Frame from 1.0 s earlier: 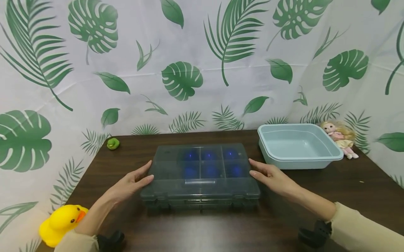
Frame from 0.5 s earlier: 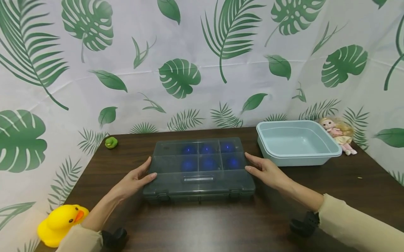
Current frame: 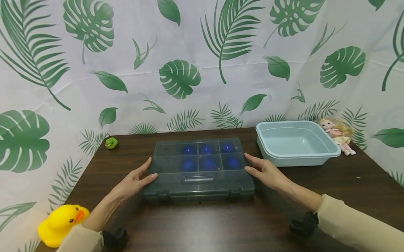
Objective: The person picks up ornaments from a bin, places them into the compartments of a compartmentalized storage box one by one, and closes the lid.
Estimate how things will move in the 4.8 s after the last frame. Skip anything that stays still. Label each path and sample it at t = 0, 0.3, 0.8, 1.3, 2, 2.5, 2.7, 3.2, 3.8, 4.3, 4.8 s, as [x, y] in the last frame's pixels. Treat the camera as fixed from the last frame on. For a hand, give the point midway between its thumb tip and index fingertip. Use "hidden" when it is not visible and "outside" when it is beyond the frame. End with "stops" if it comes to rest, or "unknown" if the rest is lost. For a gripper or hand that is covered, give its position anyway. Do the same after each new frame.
left hand: [156, 165] [156, 165] [157, 166] [229, 173] [239, 180] [239, 180] [239, 181] [239, 181] [239, 181] [239, 181] [216, 173]
right hand: [247, 160] [247, 161] [246, 161] [247, 162] [261, 171] [245, 201] [242, 202] [243, 203] [239, 203] [236, 196] [220, 201]

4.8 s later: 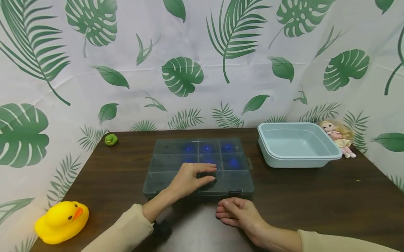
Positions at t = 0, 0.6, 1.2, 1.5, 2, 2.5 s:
left hand: [218, 174] [177, 174] stops
right hand: [222, 202] [183, 204] [174, 206] [175, 206] [172, 206] [166, 198]

